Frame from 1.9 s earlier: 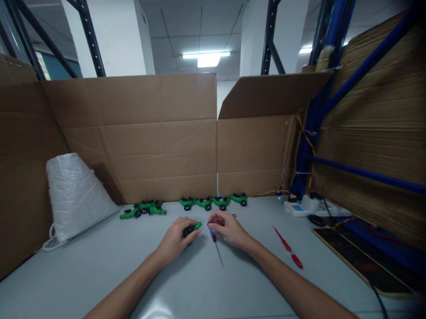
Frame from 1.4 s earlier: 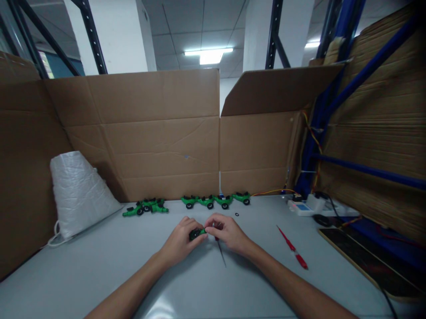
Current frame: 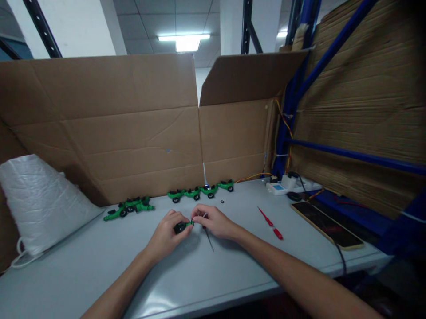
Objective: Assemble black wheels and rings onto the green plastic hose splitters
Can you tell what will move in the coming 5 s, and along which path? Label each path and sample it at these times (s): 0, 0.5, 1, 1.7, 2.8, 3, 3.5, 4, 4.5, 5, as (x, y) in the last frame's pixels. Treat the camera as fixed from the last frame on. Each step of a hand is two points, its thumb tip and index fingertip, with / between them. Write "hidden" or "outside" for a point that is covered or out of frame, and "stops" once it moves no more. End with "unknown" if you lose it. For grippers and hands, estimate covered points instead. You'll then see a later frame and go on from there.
green Y-shaped hose splitter: (182, 227) (179, 225) (178, 222) (177, 221) (177, 222) (178, 224) (179, 225) (179, 224) (180, 224) (179, 218)
left hand: (191, 227)/(191, 228) (190, 224)/(191, 224) (189, 222)/(188, 219) (188, 221)/(189, 217) (188, 222)/(187, 219) (189, 224)/(189, 222) (190, 225)/(190, 221) (189, 224)/(190, 221) (190, 225)/(190, 221) (188, 218)/(177, 200)

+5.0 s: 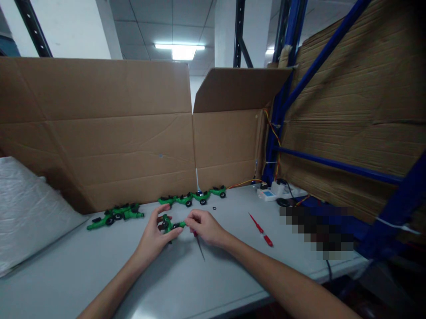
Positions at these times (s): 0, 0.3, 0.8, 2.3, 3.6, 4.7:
green Y-shaped hose splitter: (170, 226) (172, 227) (164, 226) (162, 230) (170, 235) (172, 236)
small black rubber ring: (214, 208) (214, 208) hidden hidden (184, 221) (182, 224)
left hand: (179, 226)/(169, 206) (172, 215)/(171, 211) (169, 213)/(165, 208) (171, 220)/(172, 214) (180, 229)/(181, 225) (183, 233)/(183, 230)
right hand: (183, 221)/(189, 227) (184, 218)/(189, 226) (194, 213)/(195, 217) (204, 211)/(203, 212) (184, 222)/(185, 221) (182, 225)/(186, 225)

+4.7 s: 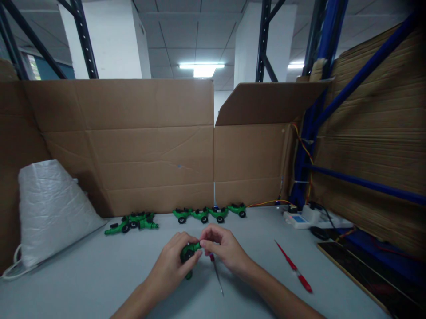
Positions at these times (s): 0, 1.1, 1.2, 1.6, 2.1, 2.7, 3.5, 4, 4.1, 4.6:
green Y-shaped hose splitter: (188, 254) (186, 252) (185, 252) (186, 255) (188, 258) (186, 257) (187, 261) (186, 264) (185, 265) (186, 256)
left hand: (200, 253)/(200, 250) (197, 250)/(197, 251) (197, 250)/(196, 250) (198, 252)/(195, 252) (200, 250)/(196, 252) (197, 244)/(194, 247) (197, 242)/(194, 245) (196, 240)/(193, 249) (195, 240)/(193, 248) (192, 234)/(192, 241)
right hand: (200, 244)/(203, 243) (199, 246)/(202, 244) (199, 245)/(202, 245) (200, 244)/(204, 259) (202, 239)/(205, 256) (200, 242)/(198, 242) (199, 247)/(201, 250) (199, 249)/(193, 244) (199, 249)/(193, 246) (202, 244)/(198, 243)

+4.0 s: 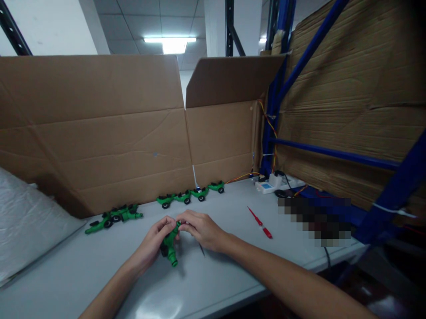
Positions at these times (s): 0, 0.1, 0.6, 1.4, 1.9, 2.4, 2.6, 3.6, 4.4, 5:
green Y-shaped hose splitter: (169, 244) (168, 245) (168, 237) (169, 227) (173, 226) (178, 227) (179, 231) (180, 234) (183, 237) (180, 232)
screwdriver with blue and red handle: (202, 248) (202, 248) (202, 248) (202, 248) (202, 248) (202, 248) (202, 248) (194, 242) stops
left hand: (176, 222)/(175, 230) (176, 222)/(175, 229) (172, 217)/(174, 224) (163, 213)/(165, 207) (162, 213)/(166, 212) (168, 218)/(169, 218) (169, 220)/(170, 222) (163, 221)/(167, 223) (181, 253)/(175, 220) (182, 245)/(173, 218)
right hand: (180, 229)/(174, 226) (180, 229)/(174, 228) (182, 224)/(179, 224) (183, 225)/(181, 219) (186, 216)/(187, 214) (189, 215)/(188, 213) (190, 218)/(188, 218) (194, 215)/(189, 216) (190, 217)/(190, 209) (190, 216)/(191, 209)

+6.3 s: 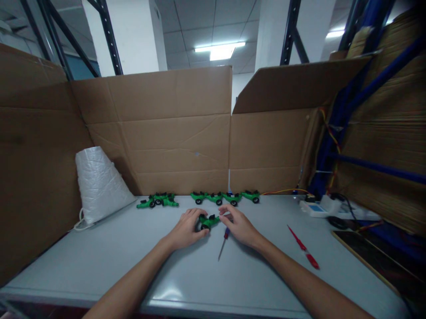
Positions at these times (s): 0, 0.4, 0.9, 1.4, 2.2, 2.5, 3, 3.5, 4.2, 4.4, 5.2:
green Y-shaped hose splitter: (207, 222) (205, 224) (175, 217) (146, 211) (144, 208) (145, 207) (146, 207) (149, 206) (145, 211) stops
left hand: (207, 232)/(209, 218) (201, 234)/(207, 222) (183, 223)/(174, 217) (151, 217)/(142, 210) (148, 213)/(138, 207) (146, 212)/(138, 205) (151, 211)/(146, 199) (153, 211)/(149, 198) (181, 206)/(182, 202) (189, 216)/(189, 216) (190, 214)/(188, 218)
right hand: (221, 217)/(219, 212) (221, 218)/(218, 214) (223, 217)/(220, 214) (222, 218)/(219, 216) (223, 219)/(220, 217) (223, 219)/(220, 218) (223, 219)/(220, 217) (223, 219)/(220, 217) (225, 217)/(222, 215) (232, 210)/(230, 211) (251, 204)/(252, 197)

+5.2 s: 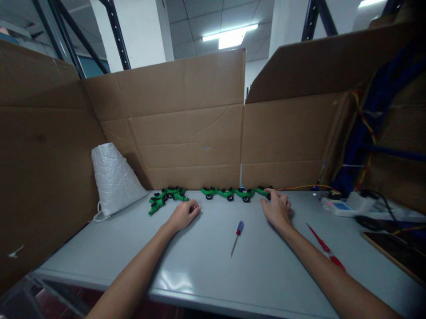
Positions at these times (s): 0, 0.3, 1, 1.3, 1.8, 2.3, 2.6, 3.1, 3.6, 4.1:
green Y-shaped hose splitter: (264, 191) (264, 191) (264, 191) (267, 193) (267, 193) (239, 191) (214, 213) (211, 209) (215, 219) (215, 218)
left hand: (200, 208)/(199, 211) (200, 209)/(199, 212) (200, 209)/(199, 212) (201, 210)/(199, 212) (201, 210)/(199, 212) (209, 206)/(211, 215) (212, 203)/(216, 224) (217, 210)/(215, 208) (223, 225)/(220, 215) (225, 227)/(219, 218)
right hand: (264, 199)/(266, 192) (258, 203)/(261, 191) (260, 203)/(265, 199) (261, 203)/(265, 199) (264, 200)/(268, 197) (244, 201)/(241, 195) (225, 225)/(217, 221) (228, 220)/(226, 207) (228, 216)/(232, 214) (228, 216)/(235, 224)

